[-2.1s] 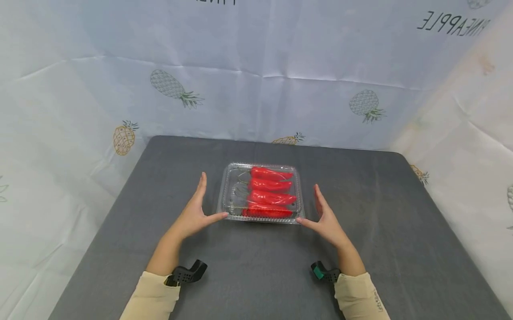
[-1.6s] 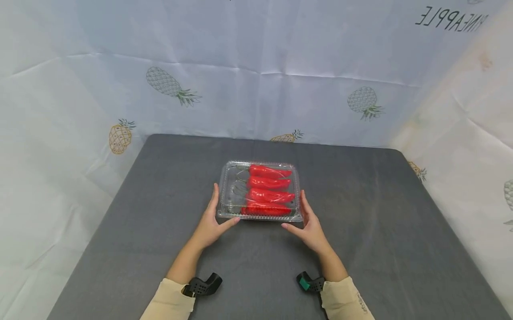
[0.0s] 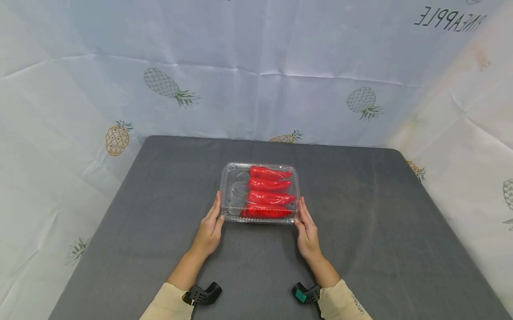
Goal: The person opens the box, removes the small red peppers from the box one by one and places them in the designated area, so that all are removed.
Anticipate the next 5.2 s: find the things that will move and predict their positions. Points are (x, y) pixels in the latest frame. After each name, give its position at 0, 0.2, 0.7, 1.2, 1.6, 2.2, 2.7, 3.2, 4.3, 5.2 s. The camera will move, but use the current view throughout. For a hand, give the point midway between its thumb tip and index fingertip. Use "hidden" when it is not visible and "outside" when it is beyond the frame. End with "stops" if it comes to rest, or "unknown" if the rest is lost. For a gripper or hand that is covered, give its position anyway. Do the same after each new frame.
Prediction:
left hand: (219, 206) (220, 206) (220, 206) (218, 198) (218, 172) (223, 160) (225, 158) (223, 158) (220, 184) (221, 196)
right hand: (299, 212) (299, 212) (299, 213) (300, 207) (303, 176) (296, 160) (291, 156) (290, 159) (292, 162) (287, 159)

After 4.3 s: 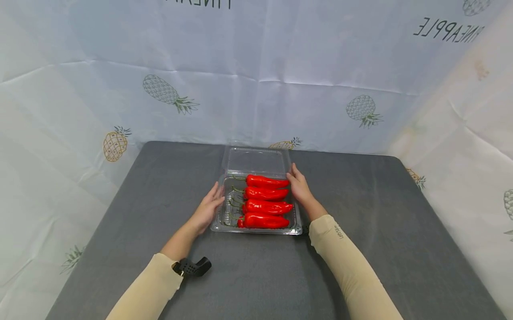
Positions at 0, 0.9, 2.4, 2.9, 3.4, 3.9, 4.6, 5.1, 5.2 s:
small red pepper: (265, 181) (265, 181) (263, 182) (263, 182) (262, 182) (261, 178) (273, 164) (290, 159) (295, 157)
left hand: (219, 191) (220, 203) stops
right hand: (291, 168) (286, 166) (262, 182) (262, 183) (260, 184) (259, 179) (276, 162) (294, 157) (298, 156)

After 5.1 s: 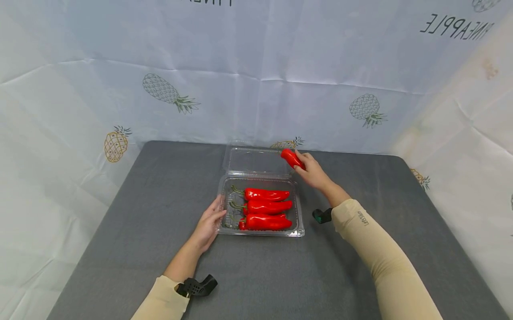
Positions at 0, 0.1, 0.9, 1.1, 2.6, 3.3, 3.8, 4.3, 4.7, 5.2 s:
small red pepper: (293, 160) (298, 158) (306, 160) (303, 164) (301, 169) stops
right hand: (296, 158) (300, 156) (306, 158) (303, 162) (301, 158) (278, 167) (263, 183) (255, 194) stops

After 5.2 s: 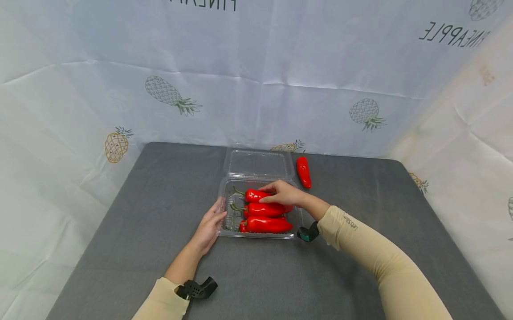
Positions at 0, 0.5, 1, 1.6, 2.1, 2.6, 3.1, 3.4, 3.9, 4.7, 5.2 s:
small red pepper: (264, 196) (264, 197) (264, 193) (274, 184) (292, 176) (308, 170) (319, 168) (323, 169) (323, 170) stops
right hand: (258, 198) (259, 199) (259, 193) (272, 180) (291, 170) (310, 163) (321, 160) (326, 161) (328, 164) stops

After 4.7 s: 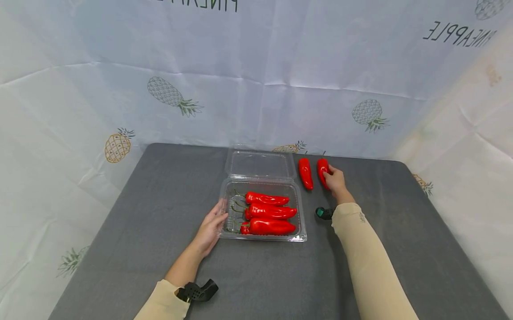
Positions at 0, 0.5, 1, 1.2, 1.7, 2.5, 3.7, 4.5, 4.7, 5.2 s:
right hand: (329, 168) (330, 168) (337, 167) (338, 166) (332, 159) (296, 172) (264, 207) (263, 210) (262, 208) (262, 200)

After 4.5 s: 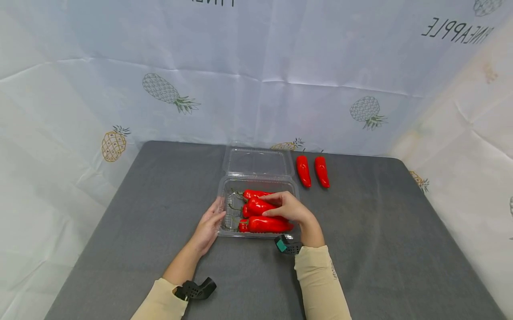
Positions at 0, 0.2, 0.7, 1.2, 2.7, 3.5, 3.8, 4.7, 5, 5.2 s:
small red pepper: (266, 208) (265, 207) (265, 201) (269, 199) (321, 177) (339, 167) (342, 168) (338, 172) stops
right hand: (261, 208) (260, 207) (260, 198) (267, 195) (323, 167) (343, 157) (348, 158) (344, 165) stops

